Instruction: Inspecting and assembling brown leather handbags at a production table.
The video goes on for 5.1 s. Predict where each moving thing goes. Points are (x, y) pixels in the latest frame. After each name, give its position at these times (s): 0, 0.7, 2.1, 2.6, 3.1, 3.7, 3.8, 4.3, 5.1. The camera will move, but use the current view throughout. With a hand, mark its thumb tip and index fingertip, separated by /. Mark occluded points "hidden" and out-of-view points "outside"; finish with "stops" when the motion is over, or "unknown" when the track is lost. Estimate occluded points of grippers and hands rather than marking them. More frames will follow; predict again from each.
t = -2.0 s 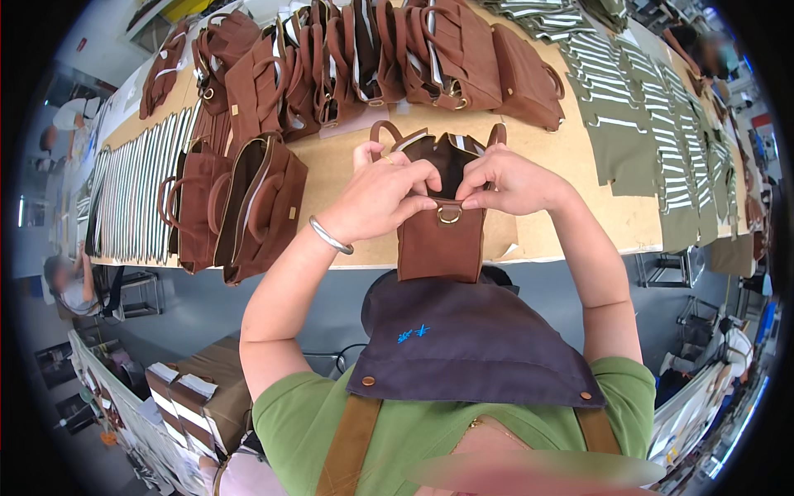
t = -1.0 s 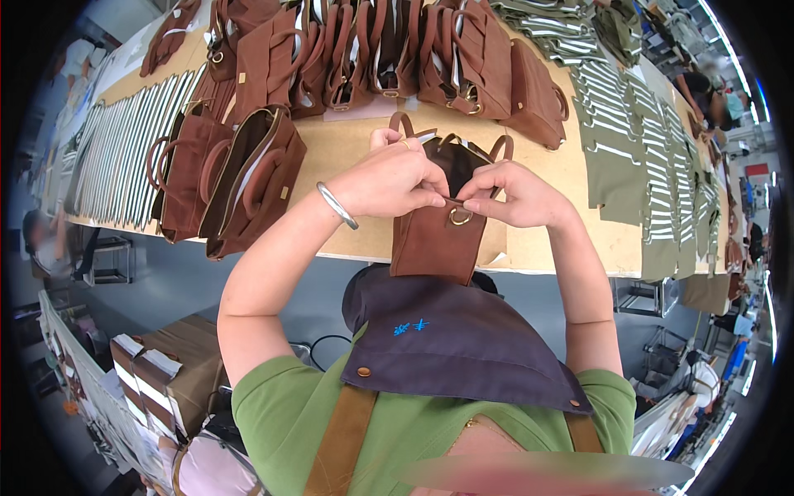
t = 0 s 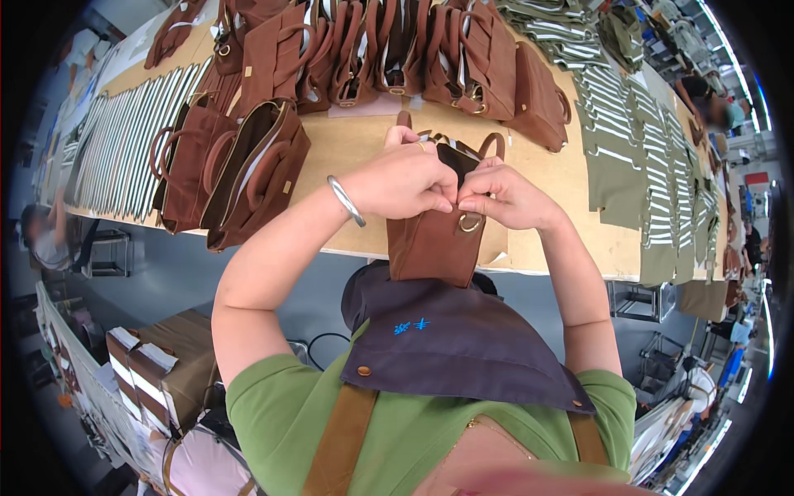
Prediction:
brown leather handbag: (439, 211) (441, 211) (466, 202) (485, 168) (466, 185) (457, 197) (457, 196) (465, 175) (465, 174)
left hand: (442, 210)/(440, 206) (439, 226)/(437, 219) (427, 172)/(427, 149) (436, 209)/(417, 164) (376, 164)/(384, 158) (407, 250)/(416, 239) (401, 246)/(407, 239) (423, 183)/(425, 182) (446, 188)/(445, 181)
right hand: (460, 205)/(461, 205) (466, 230)/(475, 229) (523, 160)/(516, 150) (538, 219)/(525, 213) (561, 195)/(556, 199) (456, 254)/(454, 247) (456, 253)/(457, 247) (463, 213)/(470, 216) (466, 216)/(467, 214)

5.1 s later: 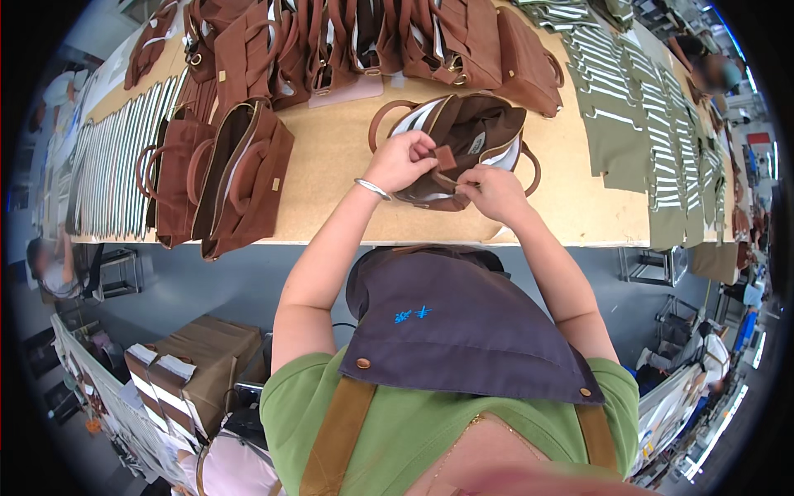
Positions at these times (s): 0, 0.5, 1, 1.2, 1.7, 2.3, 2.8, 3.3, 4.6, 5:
brown leather handbag: (455, 149) (458, 139) (466, 167) (469, 152) (473, 156) (465, 193) (460, 206) (480, 195) (490, 192) (491, 192)
left hand: (436, 165)/(435, 158) (451, 190)/(452, 187) (451, 201)/(454, 183) (460, 195)/(465, 172) (471, 209)/(470, 198) (479, 204)/(473, 198) (465, 258)/(461, 242) (487, 211)/(479, 198) (490, 220)/(491, 213) (492, 223)/(490, 216)
right hand: (460, 192)/(462, 189) (474, 159)/(477, 156) (483, 148)/(483, 149) (471, 154)/(469, 156) (485, 121)/(483, 117) (488, 157)/(490, 151) (484, 155)/(488, 149) (507, 172)/(501, 168) (514, 198)/(514, 202) (525, 204)/(512, 202)

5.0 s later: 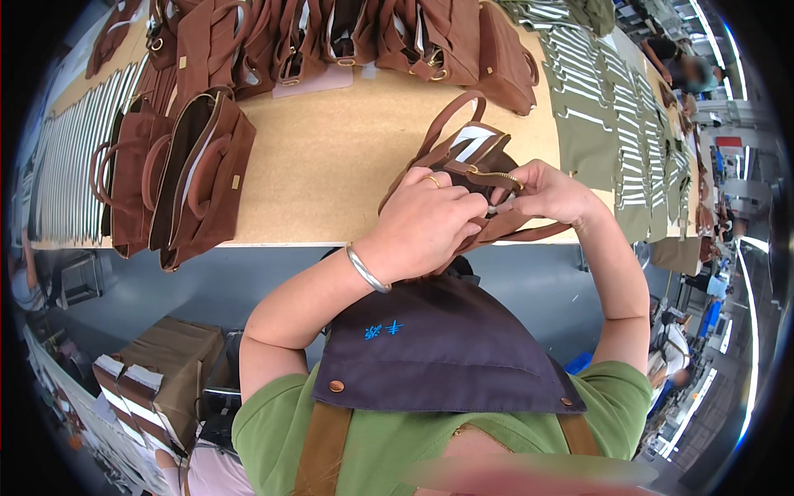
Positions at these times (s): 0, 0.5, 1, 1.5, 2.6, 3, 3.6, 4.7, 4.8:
brown leather handbag: (469, 196) (468, 194) (466, 195) (467, 195) (460, 200) (457, 200) stops
left hand: (470, 228)/(469, 221) (474, 229)/(467, 219) (476, 231)/(466, 222) (477, 234)/(466, 224) (467, 234)/(479, 204) (461, 224)/(478, 200) (467, 231)/(465, 220) (474, 181)/(475, 174) (474, 182)/(476, 174)
right hand: (503, 209)/(490, 205) (511, 217)/(490, 215) (508, 218)/(485, 217) (509, 219)/(488, 219) (495, 230)/(489, 224) (494, 230)/(489, 225) (493, 228)/(487, 223) (497, 196)/(503, 193) (495, 197)/(501, 195)

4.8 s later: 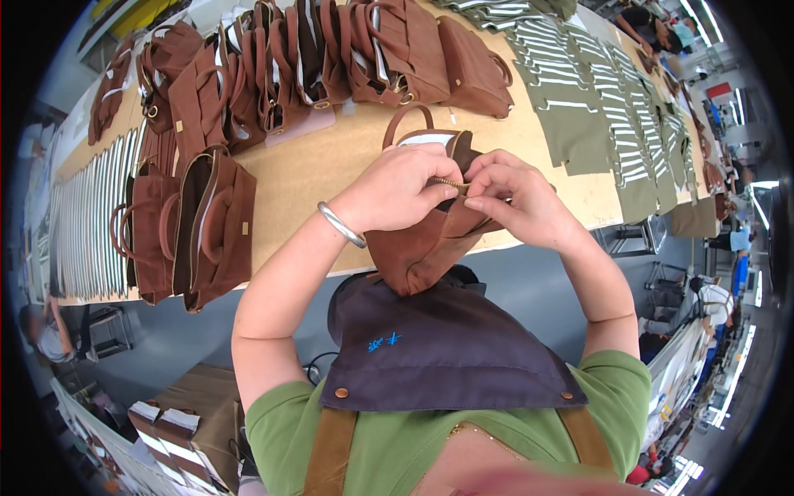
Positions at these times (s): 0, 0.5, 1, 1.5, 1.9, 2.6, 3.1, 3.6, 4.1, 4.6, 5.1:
brown leather handbag: (432, 211) (430, 213) (435, 213) (428, 202) (425, 212) (421, 206) (430, 202) (405, 172) (432, 214) (438, 212) (448, 211)
left hand: (448, 193)/(450, 185) (445, 203)/(445, 198) (452, 203)/(445, 190) (469, 222)/(461, 221) (385, 169)/(411, 148) (409, 208)/(418, 197) (398, 207)/(401, 194) (398, 231)/(397, 221) (399, 197)/(395, 185) (410, 189)/(406, 177) (415, 209)/(411, 196)
right hand: (472, 203)/(477, 200) (465, 208)/(471, 202) (472, 206)/(471, 174) (486, 208)/(479, 174) (474, 216)/(465, 180) (480, 205)/(468, 200) (473, 205)/(471, 195) (451, 166)/(459, 163) (457, 167)/(441, 163) (452, 238)/(458, 216) (452, 200)/(450, 180)

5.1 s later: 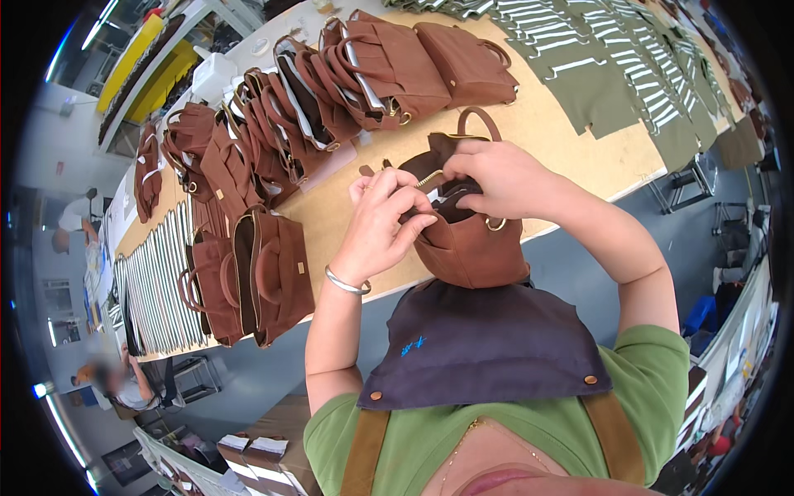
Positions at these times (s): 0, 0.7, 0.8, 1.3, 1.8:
left hand: (429, 222)/(420, 211) (435, 239)/(426, 229) (437, 237)/(428, 229) (439, 239)/(432, 234) (443, 241)/(436, 234)
right hand: (463, 204)/(457, 185) (465, 223)/(459, 220) (468, 224)/(460, 224) (477, 244)/(472, 233) (472, 251)/(473, 241)

